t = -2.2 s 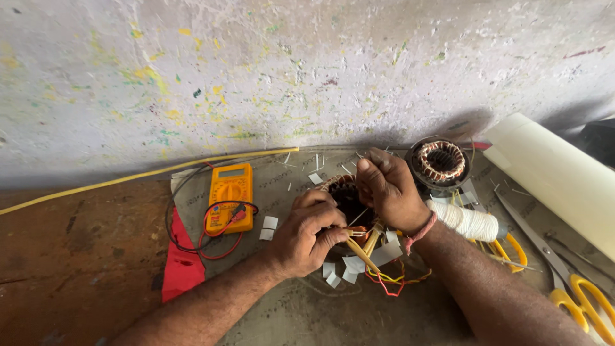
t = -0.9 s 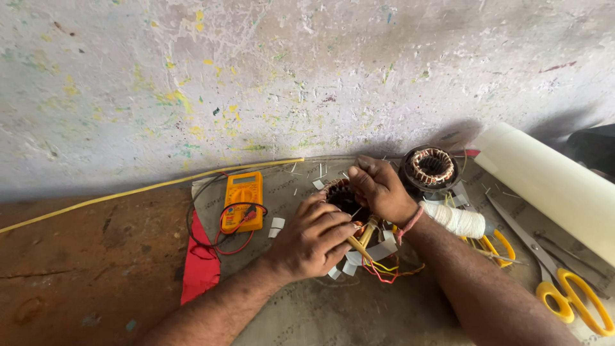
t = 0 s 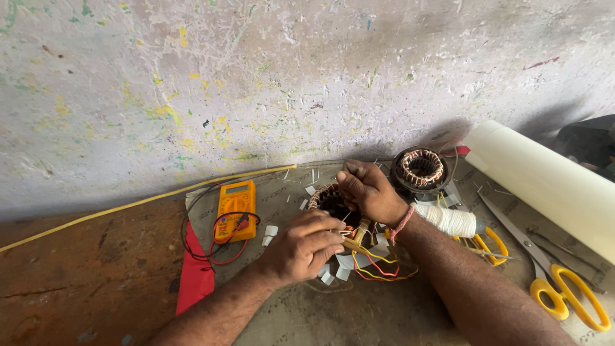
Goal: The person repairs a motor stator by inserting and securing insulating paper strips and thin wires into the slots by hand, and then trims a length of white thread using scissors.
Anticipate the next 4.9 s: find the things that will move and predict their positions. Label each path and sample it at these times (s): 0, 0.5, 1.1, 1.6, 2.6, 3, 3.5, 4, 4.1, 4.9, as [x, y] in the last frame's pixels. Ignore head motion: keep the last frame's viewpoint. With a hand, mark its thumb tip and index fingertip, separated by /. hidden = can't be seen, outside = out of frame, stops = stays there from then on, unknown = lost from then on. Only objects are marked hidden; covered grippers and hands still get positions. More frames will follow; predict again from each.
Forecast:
left hand: [342, 251]/[338, 242] [343, 244]/[334, 231] [338, 242]/[326, 231] [328, 247]/[329, 225] [331, 242]/[325, 225] [332, 236]/[328, 225] [331, 242]/[322, 237] [302, 244]/[313, 240] [309, 245]/[317, 240] [332, 252]/[327, 232]
right hand: [338, 175]/[347, 189] [339, 174]/[347, 189] [337, 193]/[340, 208] [326, 280]/[331, 277] [336, 268]/[338, 277] [345, 262]/[347, 274] [353, 256]/[346, 267] [362, 237]/[354, 259] [361, 242]/[352, 263] [320, 291]/[324, 296]

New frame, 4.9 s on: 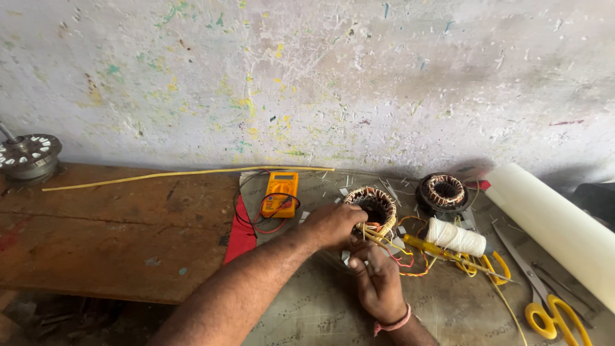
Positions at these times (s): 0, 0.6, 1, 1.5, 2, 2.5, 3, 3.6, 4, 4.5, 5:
spool of white thread: [456, 238] [456, 238] [456, 238] [456, 238] [449, 236] [484, 203] [421, 219] [485, 198] [481, 222] [462, 225] [432, 228]
length of white thread: hidden hidden hidden hidden hidden hidden hidden [342, 179] [316, 209] [299, 214] [276, 237]
left hand: [360, 238]/[359, 223] [351, 265]/[356, 255] [350, 274]/[349, 268] [347, 256]/[346, 259] [351, 281]/[351, 277] [351, 284]/[351, 281] [419, 297]/[399, 231] [261, 183]/[274, 196] [200, 185]/[209, 197] [168, 195]/[177, 205] [161, 203]/[164, 210]
right hand: [353, 258]/[355, 262] [358, 275]/[357, 272] [401, 258]/[405, 253] [360, 260]/[366, 245] [457, 250]/[463, 219] [492, 220]/[495, 200] [454, 239]/[433, 208] [506, 219]/[501, 195] [521, 212]/[507, 204] [476, 229]/[480, 216] [455, 234]/[467, 230]

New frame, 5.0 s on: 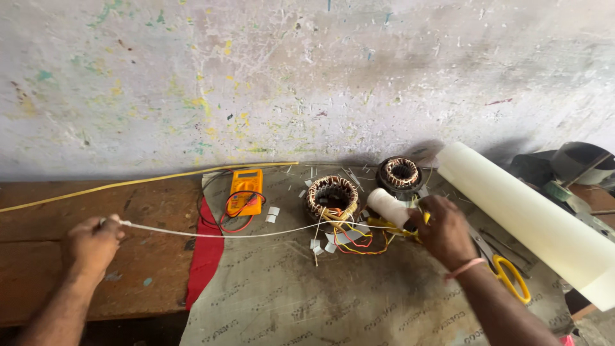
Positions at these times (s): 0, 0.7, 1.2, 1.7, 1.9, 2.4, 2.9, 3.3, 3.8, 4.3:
large yellow-handled scissors: [491, 258] [496, 265] [428, 304] [403, 293] [395, 285] [394, 280] [399, 285] [394, 282] stops
left hand: [112, 216]/[116, 224] [237, 200]/[235, 192] [365, 233]/[364, 234] [368, 224]/[367, 216] [368, 226]/[360, 224] [372, 217]/[372, 218] stops
right hand: [411, 210]/[421, 205] [497, 269]/[503, 252] [445, 329]/[435, 301] [429, 315]/[413, 297] [417, 311]/[403, 289] [411, 311]/[398, 285] [424, 305]/[409, 286] [416, 308]/[400, 285] [409, 308]/[398, 281] [408, 312]/[400, 284]

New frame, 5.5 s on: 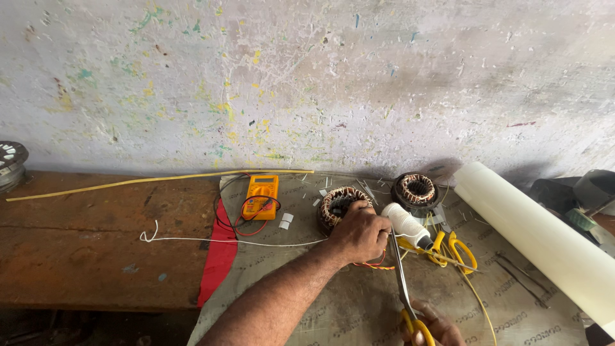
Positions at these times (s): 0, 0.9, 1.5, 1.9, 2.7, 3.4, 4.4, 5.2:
large yellow-handled scissors: [406, 301] [405, 295] [402, 281] [404, 277] [405, 287] [405, 289] [463, 280] [472, 257]
length of white thread: [252, 243] [251, 242] [249, 243] [250, 243] [251, 244] [250, 243] [243, 241] [237, 239]
left hand: [382, 234]/[383, 236] [381, 237]/[384, 237] [383, 240]/[384, 239] [382, 238]/[382, 237] [382, 231]/[383, 231] [381, 230]/[379, 231] [351, 201]/[355, 204] [316, 206]/[318, 203]
right hand: [418, 328]/[413, 303] [423, 327]/[408, 297] [421, 303]/[402, 283] [421, 300]/[402, 277] [416, 319]/[404, 286] [422, 324]/[407, 291] [461, 301]/[463, 282] [370, 272]/[364, 255]

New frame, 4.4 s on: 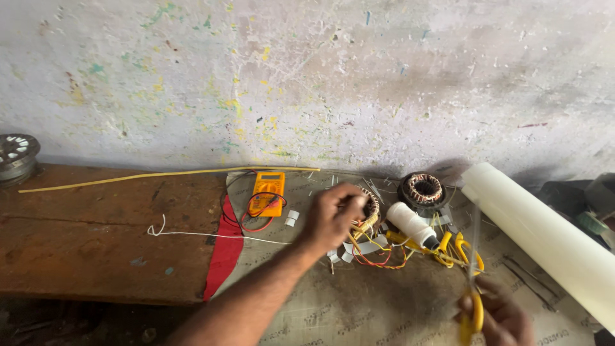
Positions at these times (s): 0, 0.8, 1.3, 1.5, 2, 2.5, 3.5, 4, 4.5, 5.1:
large yellow-handled scissors: [472, 284] [489, 264] stops
length of white thread: [250, 238] [243, 236] [243, 234] [242, 232] [246, 232] [257, 235] [261, 234] stops
left hand: [360, 201]/[363, 203] [323, 204]/[325, 201] [325, 205]/[326, 203] [332, 205]/[330, 203] [344, 207]/[345, 204] [344, 203]/[342, 204] stops
right hand: [469, 304]/[472, 285] [378, 273]/[372, 255] [332, 255]/[334, 247] [356, 235]/[349, 232] [357, 182]/[357, 193] [352, 217]/[350, 205] [349, 214]/[352, 208] [355, 221]/[343, 210] [355, 210]/[355, 203] [351, 212]/[354, 205]

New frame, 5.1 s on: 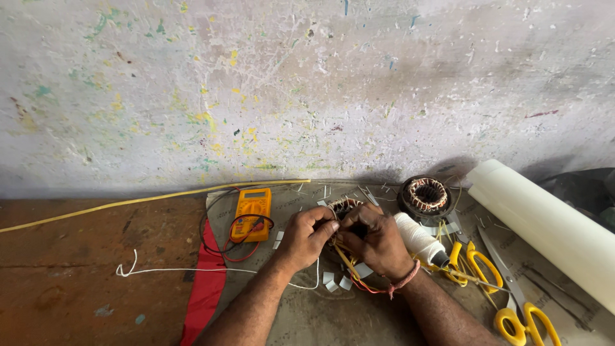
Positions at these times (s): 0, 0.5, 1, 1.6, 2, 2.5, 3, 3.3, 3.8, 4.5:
right hand: [344, 237]/[347, 229] [339, 237]/[343, 230] [337, 234]/[346, 226] [339, 232]/[351, 227] [340, 231]/[345, 225] [340, 234]/[349, 229] [344, 235]/[345, 227] [361, 224]/[358, 212] [362, 221]/[359, 209] [346, 237]/[348, 235]

